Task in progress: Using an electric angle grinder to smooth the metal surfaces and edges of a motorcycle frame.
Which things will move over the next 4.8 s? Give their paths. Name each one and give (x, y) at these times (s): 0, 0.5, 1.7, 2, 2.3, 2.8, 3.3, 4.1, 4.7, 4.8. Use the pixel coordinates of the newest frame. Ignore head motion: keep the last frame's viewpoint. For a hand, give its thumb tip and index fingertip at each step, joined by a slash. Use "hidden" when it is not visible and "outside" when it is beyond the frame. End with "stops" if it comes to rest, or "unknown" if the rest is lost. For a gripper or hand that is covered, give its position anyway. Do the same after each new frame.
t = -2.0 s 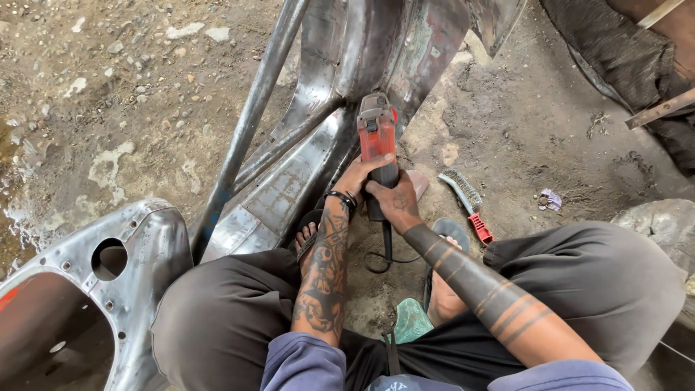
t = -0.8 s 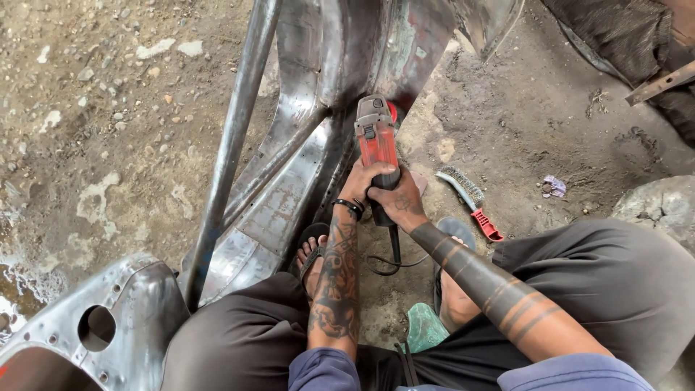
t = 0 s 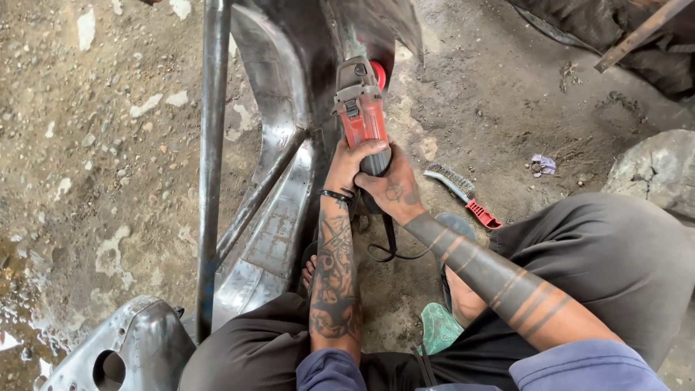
right hand: (354, 172)/(373, 153) (361, 176)/(380, 153) (361, 174)/(383, 149) (360, 173)/(385, 148) (361, 173)/(385, 146) (358, 171)/(381, 147) (359, 176)/(385, 152) stops

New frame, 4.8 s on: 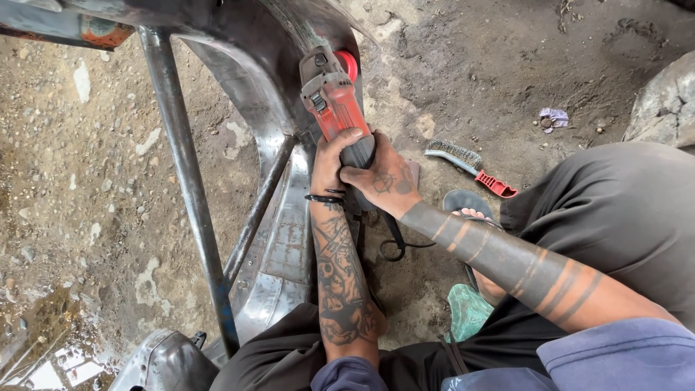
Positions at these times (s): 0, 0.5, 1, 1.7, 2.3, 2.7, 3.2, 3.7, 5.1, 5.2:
red electric angle grinder: (340, 113) (336, 112) (340, 143) (334, 118) (328, 107) (332, 129) (328, 132) (337, 145) (345, 142) (347, 141)
left hand: (366, 125)/(357, 115) (365, 123)/(360, 116) (358, 146)/(355, 142) (362, 130)/(355, 120) (352, 121)/(348, 111) (354, 134)/(348, 129) (351, 140)/(342, 132) (354, 152)/(348, 146) (367, 146)/(359, 139) (369, 147)/(360, 140)
right hand: (343, 172)/(363, 145) (338, 174)/(364, 139) (337, 186)/(357, 166) (334, 168)/(351, 149) (324, 166)/(347, 140) (328, 177)/(348, 156) (327, 179)/(350, 157) (329, 189)/(356, 161) (346, 184)/(372, 156) (345, 187)/(373, 157)

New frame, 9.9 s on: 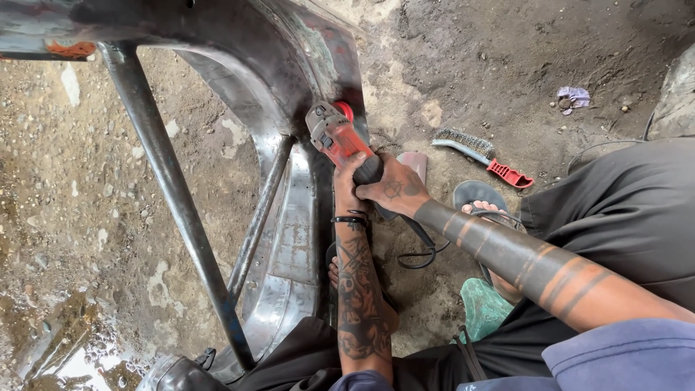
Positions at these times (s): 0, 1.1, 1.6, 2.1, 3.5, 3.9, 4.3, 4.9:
red electric angle grinder: (345, 143) (340, 135) (343, 137) (343, 139) (347, 164) (349, 181) (353, 188) (338, 196)
left hand: (366, 152)/(362, 145) (366, 144)/(361, 137) (366, 145)/(358, 139) (371, 138)/(361, 133) (341, 189)/(319, 186) outside outside (162, 382)/(205, 321)
right hand: (349, 193)/(376, 154) (343, 187)/(370, 147) (342, 189)/(370, 148) (347, 190)/(364, 159) (368, 194)/(388, 165) (361, 219)/(380, 192) (355, 223)/(379, 191) (340, 234)/(362, 200)

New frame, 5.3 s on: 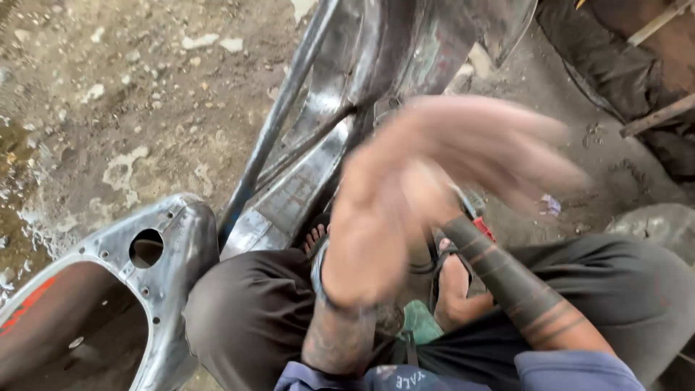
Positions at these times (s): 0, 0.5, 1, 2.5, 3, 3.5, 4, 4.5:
red electric angle grinder: (401, 154) (401, 153) (408, 136) (401, 118) (402, 120) (404, 120) stops
left hand: (383, 132)/(396, 121) (414, 148)/(410, 152) (415, 143)/(412, 134) (423, 132)/(399, 103) (418, 139)/(386, 114) (415, 135)/(390, 112) (413, 140)/(390, 117) (418, 134)/(397, 110)
right hand: (432, 214)/(364, 191) (390, 187)/(411, 181) (394, 169)/(420, 161) (391, 151)/(411, 142) (395, 150)/(416, 144) (396, 152)/(416, 146) stops

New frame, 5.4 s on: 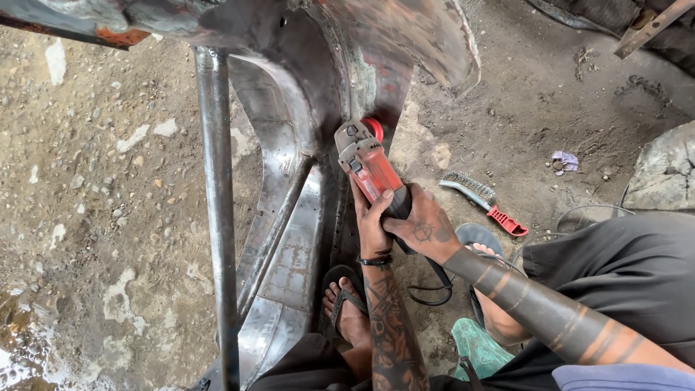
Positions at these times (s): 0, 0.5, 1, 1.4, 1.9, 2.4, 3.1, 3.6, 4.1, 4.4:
red electric angle grinder: (375, 174) (375, 160) (378, 156) (379, 154) (376, 155) (377, 156) (376, 156) (380, 157) (378, 160) (376, 155)
left hand: (385, 187)/(351, 169) (387, 178)/(346, 157) (388, 176)/(349, 155) (392, 174)/(354, 152) (389, 172)/(353, 151) (390, 174)/(358, 152) (396, 168)/(357, 141) (402, 171)/(355, 143) (388, 180)/(357, 161) (393, 175)/(355, 156)
right hand: (380, 219)/(400, 195) (379, 213)/(398, 184) (381, 212)/(401, 180) (393, 212)/(407, 178) (387, 210)/(401, 177) (386, 210)/(401, 179) (386, 212)/(407, 178) (381, 213)/(409, 183) (381, 211)/(403, 183) (382, 204)/(403, 182)

